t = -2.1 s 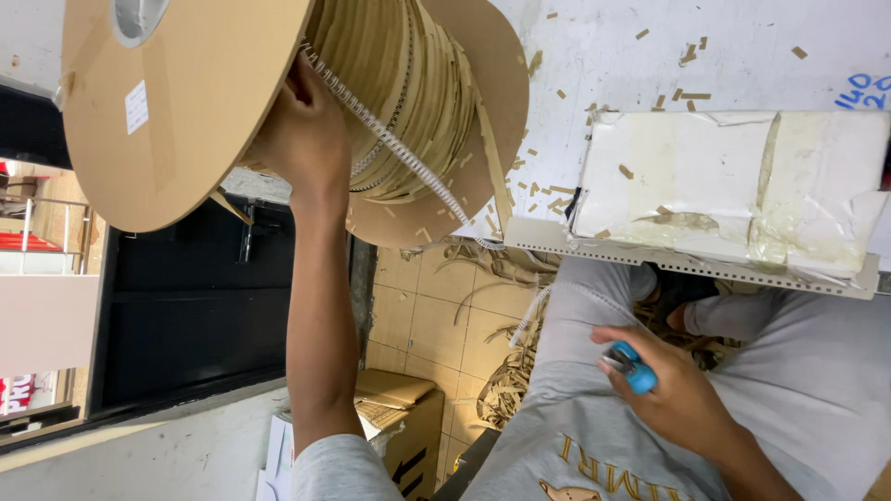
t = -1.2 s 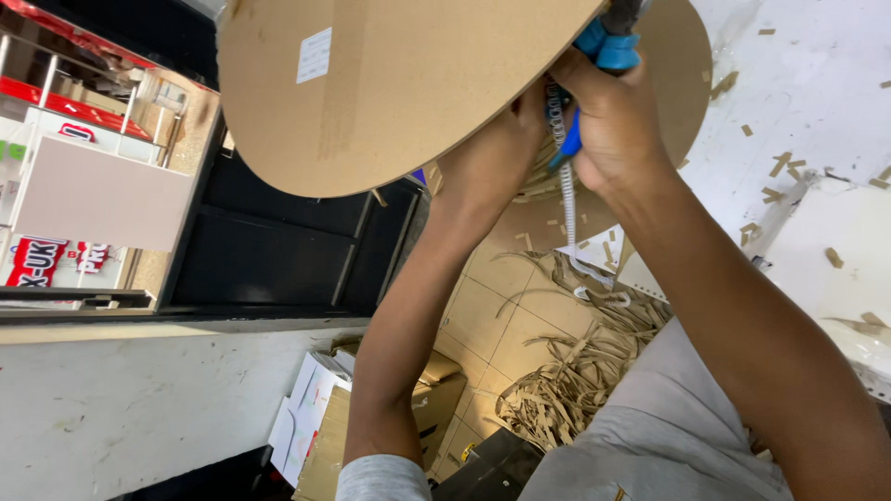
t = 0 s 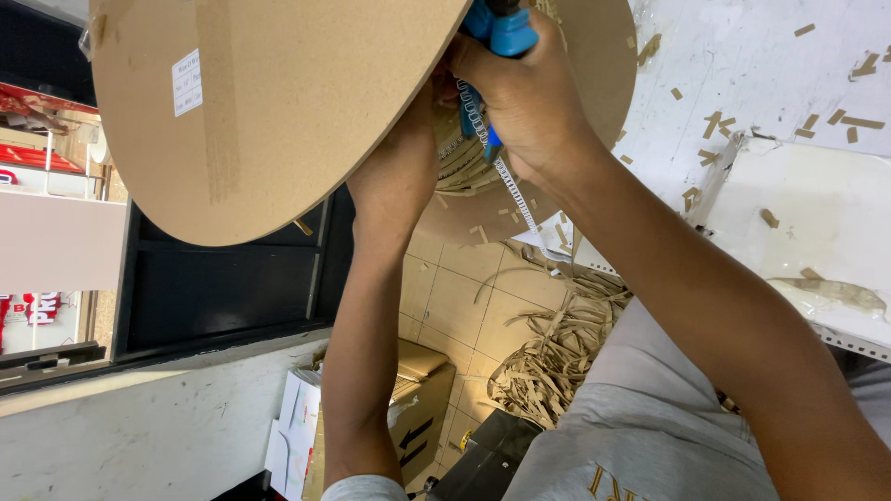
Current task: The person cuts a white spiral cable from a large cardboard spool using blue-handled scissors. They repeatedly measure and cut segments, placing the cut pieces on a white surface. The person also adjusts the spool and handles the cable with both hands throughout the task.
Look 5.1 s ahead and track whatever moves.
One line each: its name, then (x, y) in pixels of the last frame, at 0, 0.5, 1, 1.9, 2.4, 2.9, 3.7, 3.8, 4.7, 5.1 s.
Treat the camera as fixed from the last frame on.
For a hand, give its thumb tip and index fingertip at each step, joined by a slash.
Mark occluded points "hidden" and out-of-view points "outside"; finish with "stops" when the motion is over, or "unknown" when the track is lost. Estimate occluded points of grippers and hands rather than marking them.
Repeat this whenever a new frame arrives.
blue-handled cutters: (497, 42) (496, 38) (495, 42) (519, 58) (490, 56) (500, 40) (495, 51) (499, 56) (505, 67) (506, 68)
white spiral binding wire: (512, 188) (514, 182) (515, 187) (483, 179) (493, 166) (492, 154) (481, 159) (480, 164) stops
left hand: (403, 111)/(430, 80) (403, 123)/(415, 158) (362, 112)/(380, 125) (433, 72)/(425, 73) (413, 102)/(418, 82) (390, 124)/(409, 154) (413, 138)/(401, 152) (413, 146)/(400, 153) (376, 132)/(405, 159) (390, 137)/(404, 160)
right hand: (435, 52)/(456, 60) (447, 51)/(460, 64) (429, 56)/(447, 64) (449, 54)/(453, 46) (438, 7)/outside (451, 14)/outside (493, 61)/(511, 38) (470, 41)/(491, 18) (447, 21)/(474, 15) (454, 24)/(476, 20)

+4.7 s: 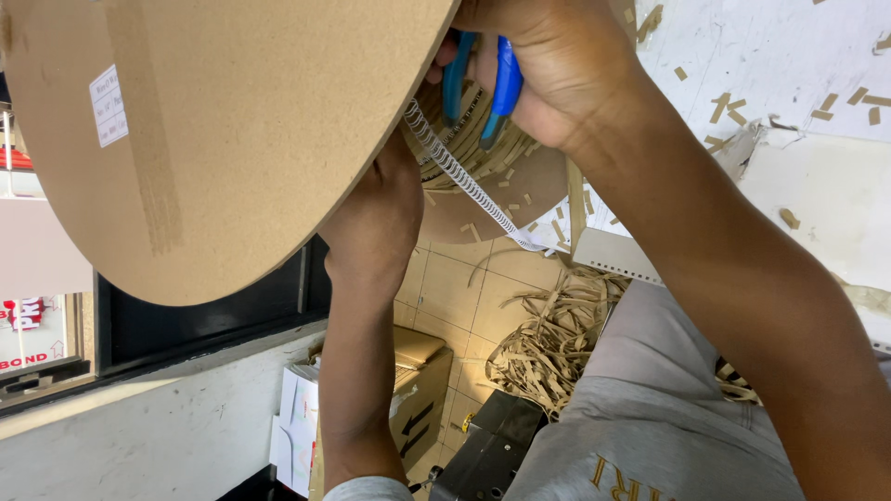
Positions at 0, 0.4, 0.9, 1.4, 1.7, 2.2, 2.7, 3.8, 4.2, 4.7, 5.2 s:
blue-handled cutters: (493, 70) (493, 71) (490, 78) (497, 58) (510, 44) (502, 73) (506, 45) (500, 46) (498, 65) (496, 77) (489, 79)
white spiral binding wire: (462, 178) (461, 180) (471, 171) (495, 183) (501, 191) (500, 196) (511, 197) (518, 216) (517, 224) (516, 217) (516, 226)
left hand: (346, 145)/(382, 171) (363, 147)/(381, 171) (388, 119)/(409, 128) (388, 127)/(407, 156) (406, 110)/(433, 123) (409, 116)/(432, 129) (415, 106)/(441, 127) (419, 93)/(436, 126) (419, 102)/(426, 148) (424, 90)/(445, 108) (410, 107)/(425, 123)
right hand: (420, 17)/(452, 6) (428, 21)/(455, 13) (429, 30)/(453, 16) (420, 75)/(453, 62) (422, 55)/(441, 39) (423, 57)/(437, 65) (417, 53)/(448, 70) (417, 73)/(443, 66) (468, 63)/(496, 71) (433, 43)/(455, 56) (412, 62)/(440, 61)

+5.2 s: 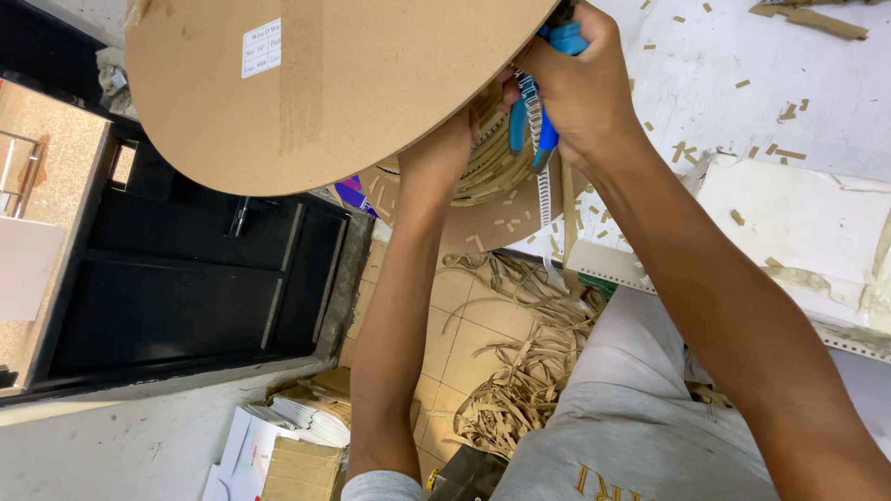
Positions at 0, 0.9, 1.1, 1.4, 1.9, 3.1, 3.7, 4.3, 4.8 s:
blue-handled cutters: (550, 67) (547, 85) (548, 64) (547, 63) (544, 95) (537, 91) (534, 92) (539, 97) (535, 78)
white spiral binding wire: (544, 195) (544, 202) (541, 196) (538, 194) (545, 190) (519, 189) (522, 190) (528, 189) (517, 184)
left hand: (465, 105)/(476, 116) (470, 91)/(479, 118) (477, 93)/(474, 84) (477, 92)/(476, 104) (466, 99)/(475, 103) (464, 112)/(471, 142) (465, 103)/(469, 137) (477, 102)/(478, 126) (473, 112)/(496, 111)
right hand: (499, 49)/(518, 51) (494, 57)/(516, 54) (517, 72)/(523, 42) (515, 61)/(532, 70) (501, 59)/(515, 63) (510, 49)/(521, 52) (495, 68)/(519, 59) (506, 55)/(531, 51) (506, 38)/(508, 26)

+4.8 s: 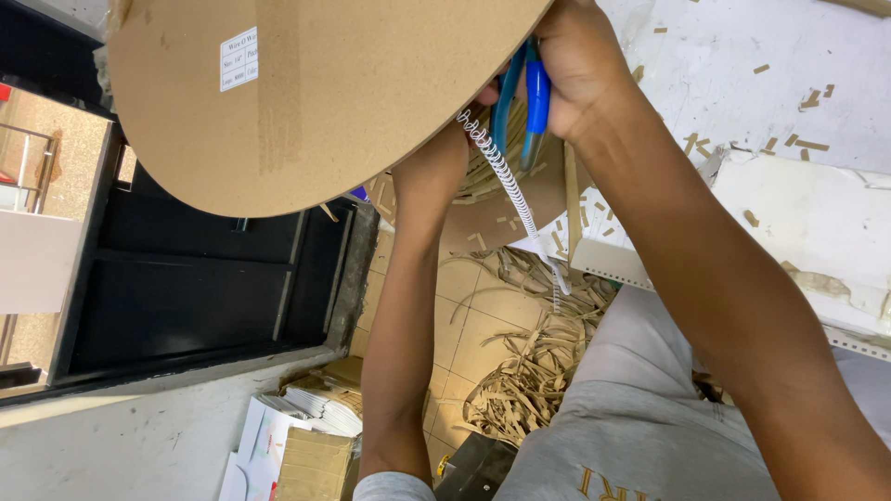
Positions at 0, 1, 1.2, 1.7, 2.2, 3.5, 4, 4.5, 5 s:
blue-handled cutters: (526, 81) (519, 102) (517, 97) (506, 100) (509, 108) (507, 117) (511, 144) (484, 286) (584, 318)
white spiral binding wire: (512, 189) (501, 200) (482, 202) (452, 224) (446, 220) (402, 284) (412, 293) (421, 273) (536, 226)
left hand: (466, 113)/(490, 111) (457, 105)/(483, 99) (450, 106)/(486, 116) (415, 143)/(470, 187) (398, 146)/(460, 161) (360, 151)/(430, 154) (389, 162)/(450, 175) (415, 158)/(440, 153) (563, 299)/(569, 273)
right hand: (494, 38)/(496, 25) (479, 47)/(486, 47) (480, 41)/(502, 59) (458, 41)/(481, 45) (468, 43)/(487, 45) (483, 68)/(495, 70) (475, 95)/(479, 96) (454, 321)/(453, 303) (540, 320)/(542, 317)

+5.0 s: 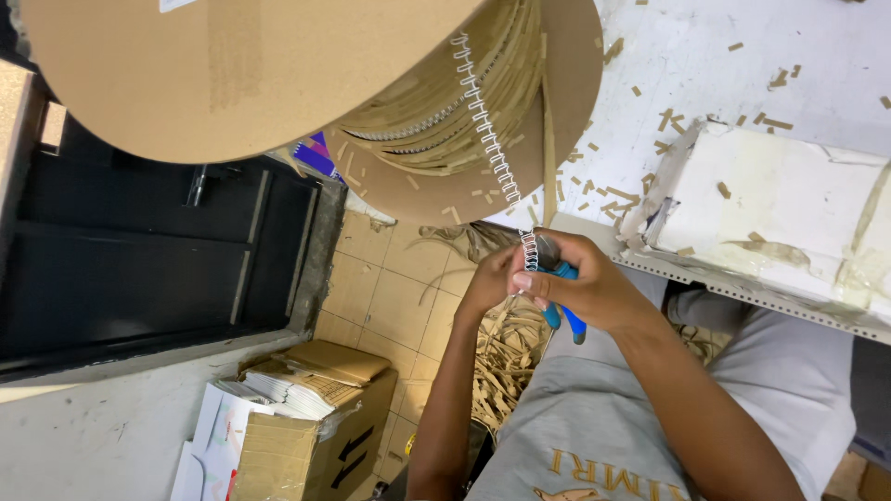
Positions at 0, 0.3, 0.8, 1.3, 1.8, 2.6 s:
blue-handled cutters: (560, 283) (603, 289) (630, 379) (618, 358) (629, 338) (611, 383)
white spiral binding wire: (511, 192) (533, 197) (492, 198) (431, 238) (522, 237) (530, 240)
left hand: (535, 270)/(541, 244) (562, 331)/(576, 314) (542, 334)/(546, 344) (527, 312)/(534, 303) (584, 339)/(590, 329) (502, 305)/(479, 283)
right hand: (516, 285)/(517, 282) (569, 293)/(554, 278) (607, 399)/(595, 383) (583, 372)/(581, 356) (592, 346)/(596, 339) (572, 404)/(570, 395)

